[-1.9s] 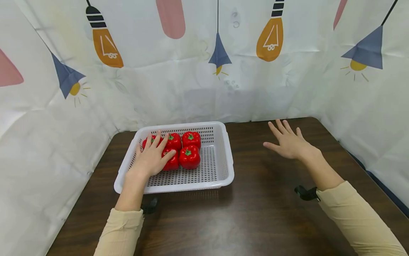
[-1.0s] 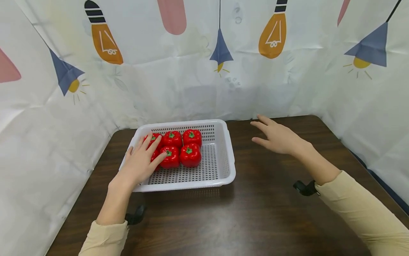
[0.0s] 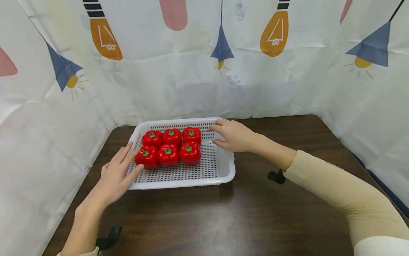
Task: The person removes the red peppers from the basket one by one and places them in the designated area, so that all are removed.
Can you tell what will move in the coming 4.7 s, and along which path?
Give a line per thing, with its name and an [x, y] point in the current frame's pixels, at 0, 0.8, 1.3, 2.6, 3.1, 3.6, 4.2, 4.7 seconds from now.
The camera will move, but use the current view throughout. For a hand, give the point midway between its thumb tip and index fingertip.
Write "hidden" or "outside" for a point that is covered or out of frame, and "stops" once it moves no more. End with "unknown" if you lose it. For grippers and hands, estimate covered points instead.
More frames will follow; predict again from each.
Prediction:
red bell pepper: [190, 153] [190, 153] [189, 154] [192, 157] [197, 153] [206, 146] [223, 132] [238, 128]
left hand: [133, 159] [123, 166] stops
right hand: [205, 138] [182, 152] [177, 155] [183, 160] [189, 157] [198, 149] [215, 134] [230, 129]

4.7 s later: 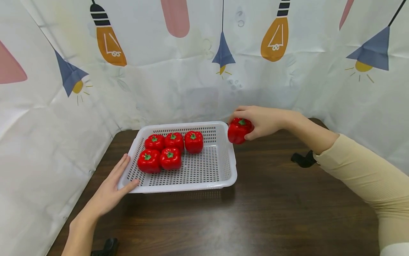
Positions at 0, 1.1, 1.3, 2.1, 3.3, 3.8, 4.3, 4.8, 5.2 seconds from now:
red bell pepper: [240, 132] [254, 140] [253, 142] [246, 141] [240, 139] stops
right hand: [231, 132] [248, 142] [248, 143] [240, 140] [232, 129] [212, 123] [192, 130] [180, 139] [180, 143]

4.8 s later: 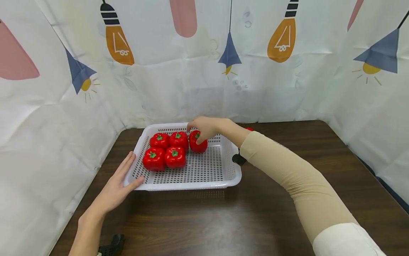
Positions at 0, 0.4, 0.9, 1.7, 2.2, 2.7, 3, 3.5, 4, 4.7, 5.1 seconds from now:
red bell pepper: [198, 142] [198, 143] [198, 144] [200, 140] [206, 137] [219, 130] [230, 126] [251, 124] [267, 126] [272, 135] [270, 137]
right hand: [185, 138] [185, 142] [185, 144] [188, 140] [195, 138] [209, 131] [220, 128] [241, 125] [257, 127] [263, 134] [261, 136]

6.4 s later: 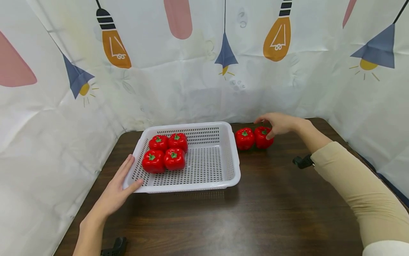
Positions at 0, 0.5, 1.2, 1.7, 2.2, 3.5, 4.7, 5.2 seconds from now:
red bell pepper: [174, 159] [174, 159] [174, 159] [174, 159] [174, 159] [177, 163] [196, 156] [205, 151]
right hand: [256, 131] [248, 123] [206, 127] [183, 139] [169, 154] [167, 165] [186, 158] [197, 154]

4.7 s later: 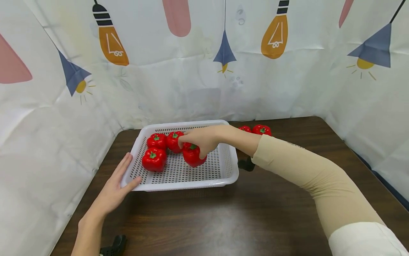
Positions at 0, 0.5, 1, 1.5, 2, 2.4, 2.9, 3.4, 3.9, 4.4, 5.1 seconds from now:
red bell pepper: [194, 154] [204, 149] [224, 138] [254, 127] [271, 127] [280, 128] [290, 129] [289, 133] [285, 134] stops
right hand: [185, 156] [195, 152] [216, 140] [246, 127] [263, 128] [273, 128] [284, 128] [283, 132] [279, 132] [276, 134] [271, 125]

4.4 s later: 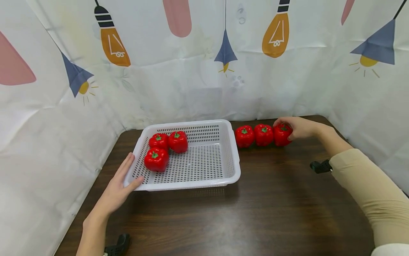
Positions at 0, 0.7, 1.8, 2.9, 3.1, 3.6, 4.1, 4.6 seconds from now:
right hand: [277, 133] [272, 125] [212, 118] [174, 134] [171, 137] [170, 142] [166, 143] [167, 147]

